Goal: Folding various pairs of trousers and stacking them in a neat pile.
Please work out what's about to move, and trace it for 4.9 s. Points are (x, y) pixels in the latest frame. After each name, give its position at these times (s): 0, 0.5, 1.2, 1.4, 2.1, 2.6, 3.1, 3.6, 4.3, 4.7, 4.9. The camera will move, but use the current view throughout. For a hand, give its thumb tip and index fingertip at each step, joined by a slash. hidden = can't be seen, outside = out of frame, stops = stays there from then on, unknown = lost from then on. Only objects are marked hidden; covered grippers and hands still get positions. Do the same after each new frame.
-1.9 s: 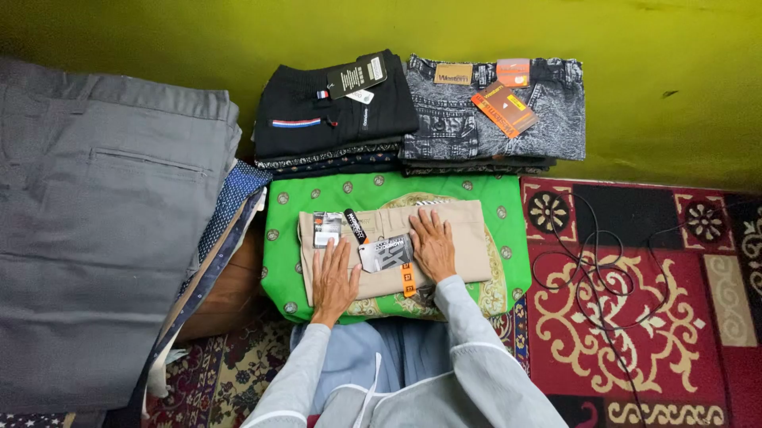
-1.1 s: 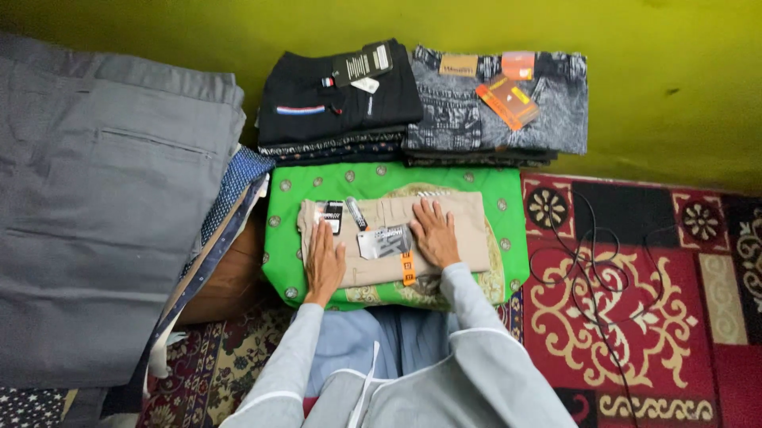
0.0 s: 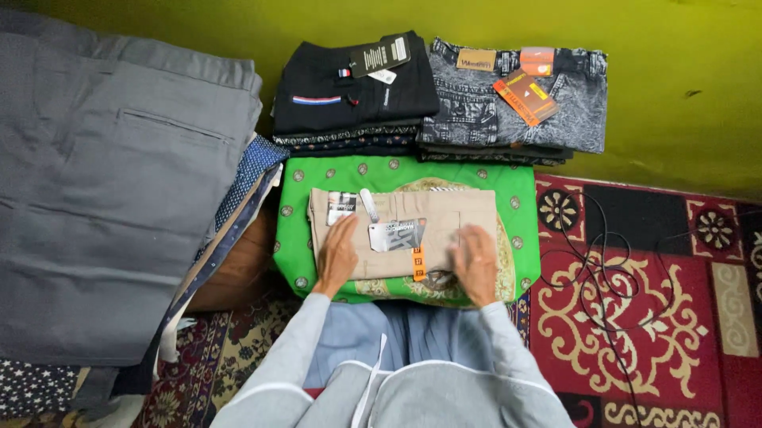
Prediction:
folded beige trousers with tags: (404, 233) (404, 233) (404, 233) (404, 233) (401, 234) (396, 229) (415, 233) (573, 54) (532, 94) (528, 91) (526, 99)
left hand: (347, 243)/(358, 220) (364, 224)/(371, 212) (360, 247)/(361, 237) (352, 253)/(336, 229) (328, 272)/(312, 251) (330, 247)/(319, 244) (339, 248)/(323, 238) (453, 84)/(444, 81) (425, 127)/(425, 128) (464, 91)/(443, 62) (461, 93)/(436, 71)
right hand: (451, 246)/(455, 233) (414, 262)/(414, 250) (441, 241)/(446, 233) (443, 237)/(451, 220) (478, 252)/(501, 239) (472, 242)/(476, 241) (494, 247)/(497, 238) (661, 90)/(671, 83) (616, 137)/(636, 118) (511, 96)/(527, 80) (509, 98)/(527, 79)

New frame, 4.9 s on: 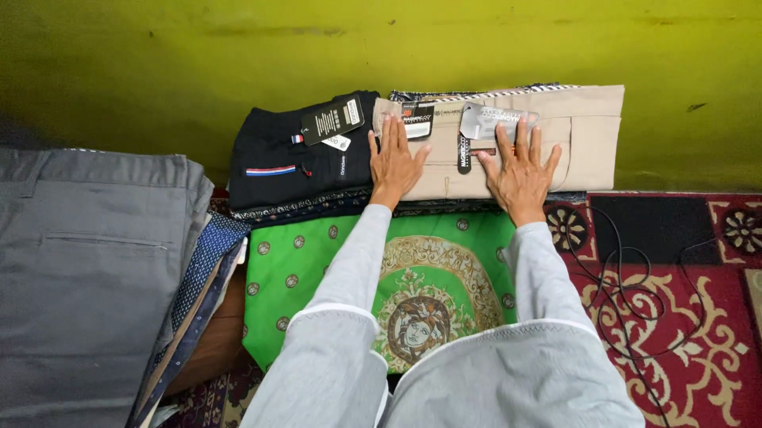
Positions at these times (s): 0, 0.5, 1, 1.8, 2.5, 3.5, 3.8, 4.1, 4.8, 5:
gray trousers: (79, 288) (79, 288) (79, 288) (79, 300) (248, 221) (395, 299) (391, 308) (401, 307) (388, 311) (391, 308)
left hand: (429, 143)/(401, 120) (400, 251)/(396, 222) (101, 345)/(41, 337) (154, 380)/(167, 344) (161, 394)/(160, 417) (259, 403)/(240, 398) (246, 410)/(226, 401) (261, 408)/(252, 396) (357, 343)/(369, 325) (324, 318)/(312, 293)
right hand: (479, 151)/(498, 125) (478, 161)/(496, 130) (250, 207)/(250, 182) (121, 196)/(132, 185) (398, 271)/(407, 213) (514, 368)/(534, 335) (529, 396)/(534, 355) (419, 313)/(423, 285) (452, 318)/(470, 285) (490, 329)/(499, 307)

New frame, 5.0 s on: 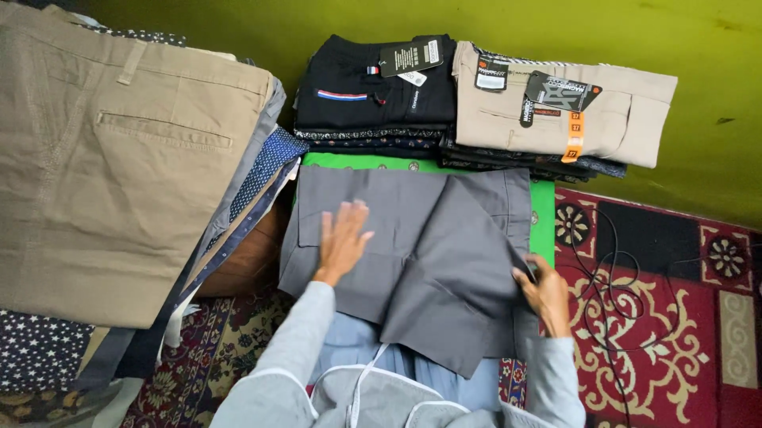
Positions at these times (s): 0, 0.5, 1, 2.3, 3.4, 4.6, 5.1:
left hand: (370, 232)/(365, 207) (424, 233)/(432, 212) (401, 227)/(410, 208) (447, 198)/(457, 185) (349, 259)/(352, 242) (298, 282)/(286, 255) (408, 244)/(429, 193)
right hand: (513, 274)/(524, 257) (435, 233)/(446, 213) (436, 234)/(450, 213) (437, 233)/(453, 212) (527, 314)/(537, 310) (479, 190)/(475, 170) (486, 223)/(484, 225)

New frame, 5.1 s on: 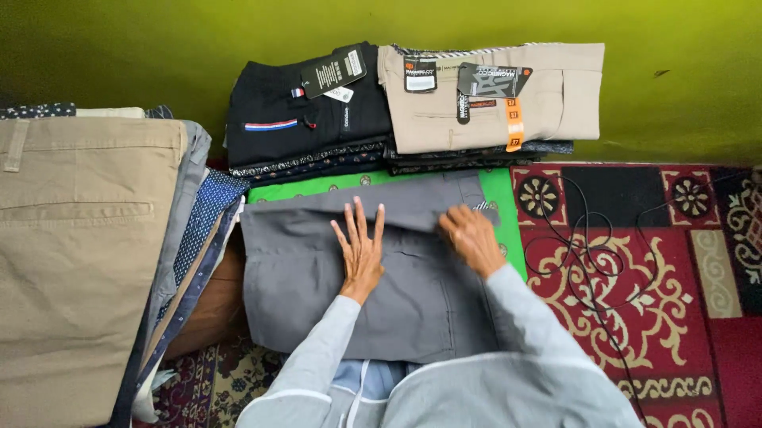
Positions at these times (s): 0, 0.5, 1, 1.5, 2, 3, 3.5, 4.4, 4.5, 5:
left hand: (374, 258)/(381, 206) (384, 266)/(401, 227) (424, 236)/(434, 223) (418, 239)/(436, 228) (420, 237)/(438, 228) (420, 236)/(436, 227) (424, 234)/(428, 224) (416, 272)/(409, 224) (387, 275)/(384, 225) (300, 239)/(293, 233)
right hand: (446, 223)/(445, 225) (457, 239)/(464, 227) (465, 227)/(476, 220) (465, 226)/(472, 222) (456, 224)/(464, 226) (439, 222)/(444, 225) (459, 215)/(470, 215) (486, 248)/(493, 257) (494, 234)/(494, 240) (423, 228)/(425, 211)

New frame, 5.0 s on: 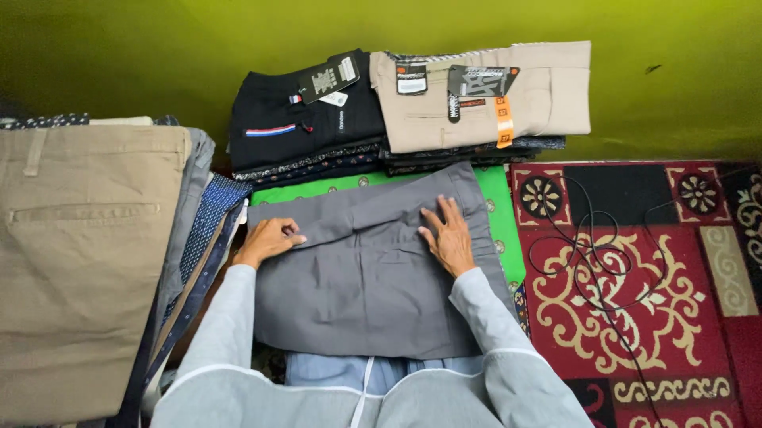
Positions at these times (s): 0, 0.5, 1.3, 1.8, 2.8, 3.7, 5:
left hand: (303, 240)/(296, 235) (284, 220)/(286, 212) (284, 208)/(284, 205) (388, 248)/(377, 220) (341, 243)/(318, 223) (321, 276)/(297, 256) (278, 314)/(269, 303)
right hand: (422, 228)/(423, 211) (426, 189)/(420, 179) (441, 186)/(438, 177) (396, 219)/(398, 196) (350, 271)/(350, 243) (378, 258)/(376, 235) (313, 302)/(314, 277)

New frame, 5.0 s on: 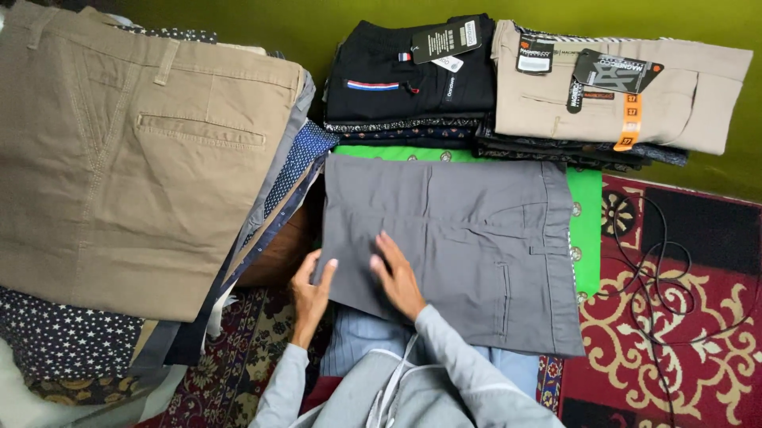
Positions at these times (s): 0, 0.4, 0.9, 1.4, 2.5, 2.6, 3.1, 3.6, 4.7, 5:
gray trousers: (450, 250) (485, 249) (485, 250) (484, 244) (494, 246) (495, 243) (531, 244) (525, 252) (483, 232) (452, 229)
left hand: (337, 263)/(329, 251) (406, 288)/(410, 267) (417, 248)/(411, 226) (433, 198)/(418, 172) (417, 297)/(406, 267) (423, 297)/(420, 270) (518, 272)/(513, 234) (533, 281)/(525, 239) (396, 179)/(399, 188) (396, 230)/(370, 211)
right hand: (373, 260)/(376, 236) (429, 252)/(441, 226) (454, 260)/(453, 243) (461, 261)/(455, 238) (409, 232)/(440, 215) (398, 244)/(435, 214) (548, 257)/(548, 246) (560, 282)/(580, 282) (583, 232)/(576, 226) (526, 233)/(538, 225)

